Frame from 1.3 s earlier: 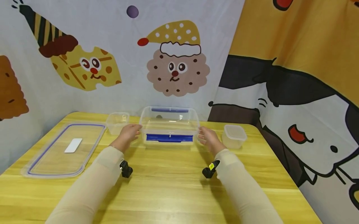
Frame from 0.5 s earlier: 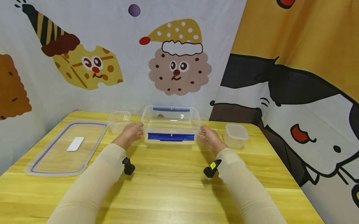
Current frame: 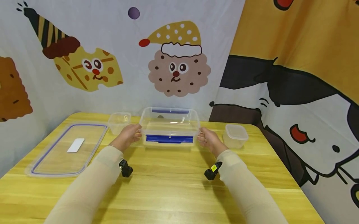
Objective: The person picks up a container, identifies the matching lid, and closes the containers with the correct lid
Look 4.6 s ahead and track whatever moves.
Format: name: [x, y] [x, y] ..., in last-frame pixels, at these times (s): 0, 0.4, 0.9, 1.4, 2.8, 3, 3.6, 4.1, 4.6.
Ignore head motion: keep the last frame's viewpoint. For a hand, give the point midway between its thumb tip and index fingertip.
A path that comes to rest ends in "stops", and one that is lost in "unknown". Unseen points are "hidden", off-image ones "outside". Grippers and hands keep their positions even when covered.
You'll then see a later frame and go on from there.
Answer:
large clear plastic container with blue latches: [169, 126] [169, 127] [169, 127] [170, 130] [168, 143] [168, 145] [167, 148] stops
left hand: [139, 127] [138, 128] [138, 130] [136, 134] [131, 147] [131, 148] [130, 152] stops
right hand: [201, 128] [202, 130] [204, 131] [206, 134] [206, 151] [206, 153] [205, 157] stops

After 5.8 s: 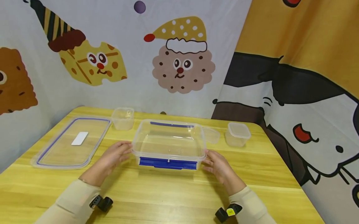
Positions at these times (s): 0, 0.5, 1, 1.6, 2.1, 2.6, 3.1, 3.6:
left hand: [131, 144] [123, 141] [104, 137] [76, 137] [63, 139] [52, 142] [47, 145] [45, 150]

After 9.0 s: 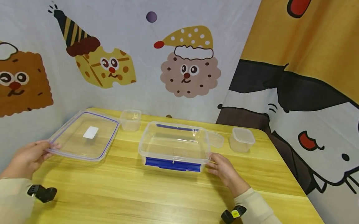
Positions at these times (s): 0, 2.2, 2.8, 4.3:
large clear lid with blue seal: [87, 134] [105, 113] [127, 114] [169, 119]
left hand: [52, 144] [67, 121] [88, 115] [131, 108]
right hand: [210, 155] [211, 154] [220, 145] [214, 113]

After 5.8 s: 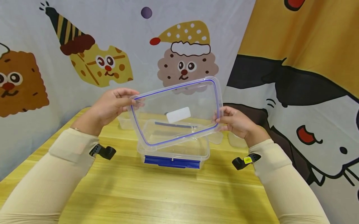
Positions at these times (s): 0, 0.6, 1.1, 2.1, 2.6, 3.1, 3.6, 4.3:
large clear lid with blue seal: [177, 113] [181, 108] [183, 107] [177, 120] [176, 124] [176, 129] stops
left hand: [138, 99] [140, 101] [140, 109] [143, 120] [141, 124] [141, 127] stops
right hand: [217, 118] [220, 116] [222, 117] [221, 117] [217, 119] [213, 125] stops

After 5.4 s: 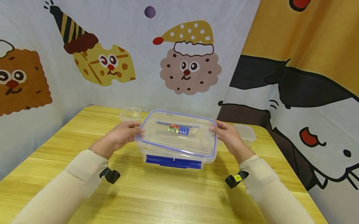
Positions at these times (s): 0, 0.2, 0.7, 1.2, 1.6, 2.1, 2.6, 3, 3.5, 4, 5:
left hand: [144, 127] [145, 128] [145, 128] [145, 129] [145, 131] [145, 132] [144, 133] [143, 133] [144, 134] stops
right hand: [212, 125] [212, 124] [211, 122] [207, 121] [207, 122] [206, 123] [205, 124] [205, 125] [204, 127] stops

